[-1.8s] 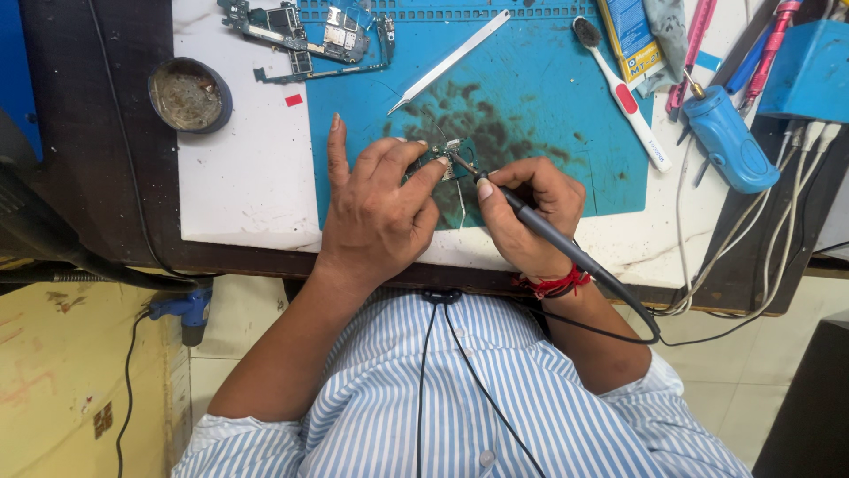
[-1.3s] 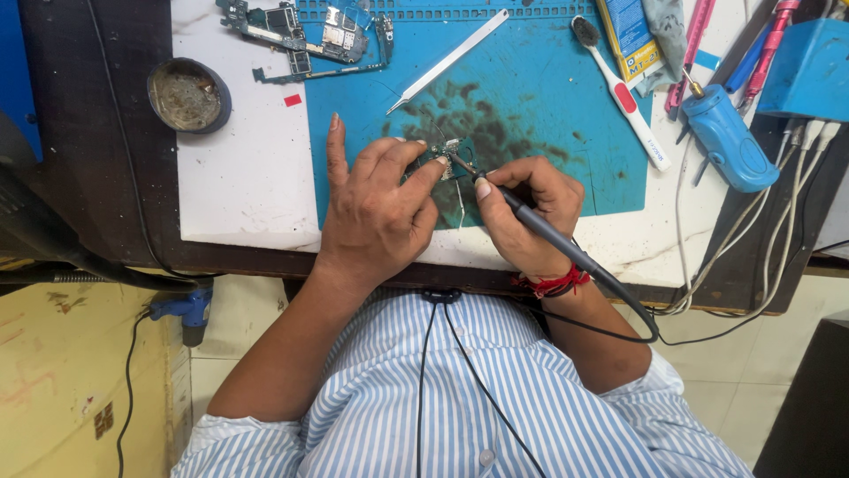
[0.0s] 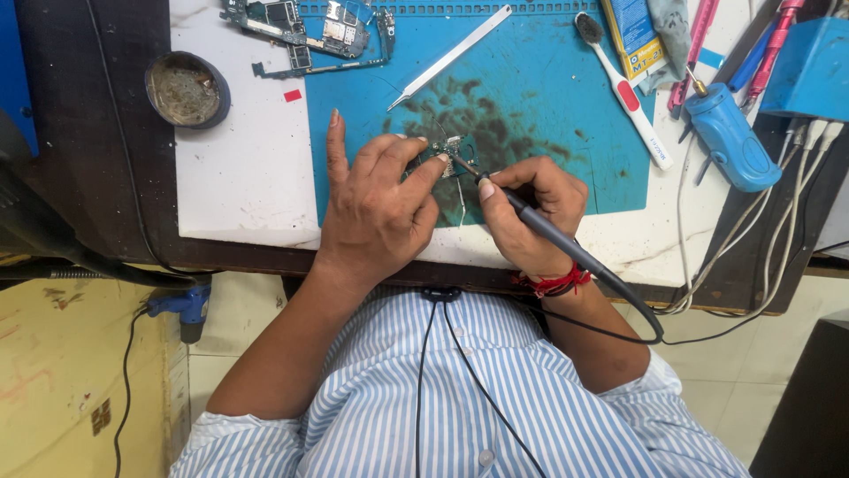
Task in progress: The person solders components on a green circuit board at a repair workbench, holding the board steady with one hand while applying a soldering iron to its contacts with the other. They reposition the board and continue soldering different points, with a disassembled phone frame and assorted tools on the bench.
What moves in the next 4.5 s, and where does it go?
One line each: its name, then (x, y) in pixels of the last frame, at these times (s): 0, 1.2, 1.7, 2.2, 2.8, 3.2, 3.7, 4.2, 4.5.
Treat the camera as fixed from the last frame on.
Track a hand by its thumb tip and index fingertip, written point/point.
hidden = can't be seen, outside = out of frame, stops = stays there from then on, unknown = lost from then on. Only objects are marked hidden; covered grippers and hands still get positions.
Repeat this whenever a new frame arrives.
grey soldering iron: (536, 220) (532, 219) (534, 218) (532, 219) (535, 219) (534, 220) (490, 239) (481, 206) (481, 198)
left hand: (426, 188)/(441, 160) (425, 189)/(440, 160) (425, 189)/(440, 160) (426, 189)/(441, 160) (425, 189)/(441, 161) (425, 188)/(440, 161) (417, 194)/(406, 141) (407, 207)/(413, 165) (400, 196)/(406, 156)
right hand: (489, 180)/(500, 182) (488, 180)/(498, 179) (488, 179)/(498, 178) (486, 178)/(497, 178) (488, 180)/(498, 179) (489, 181)/(499, 183) (456, 207)/(470, 179) (438, 191)/(473, 135) (463, 169)/(459, 133)

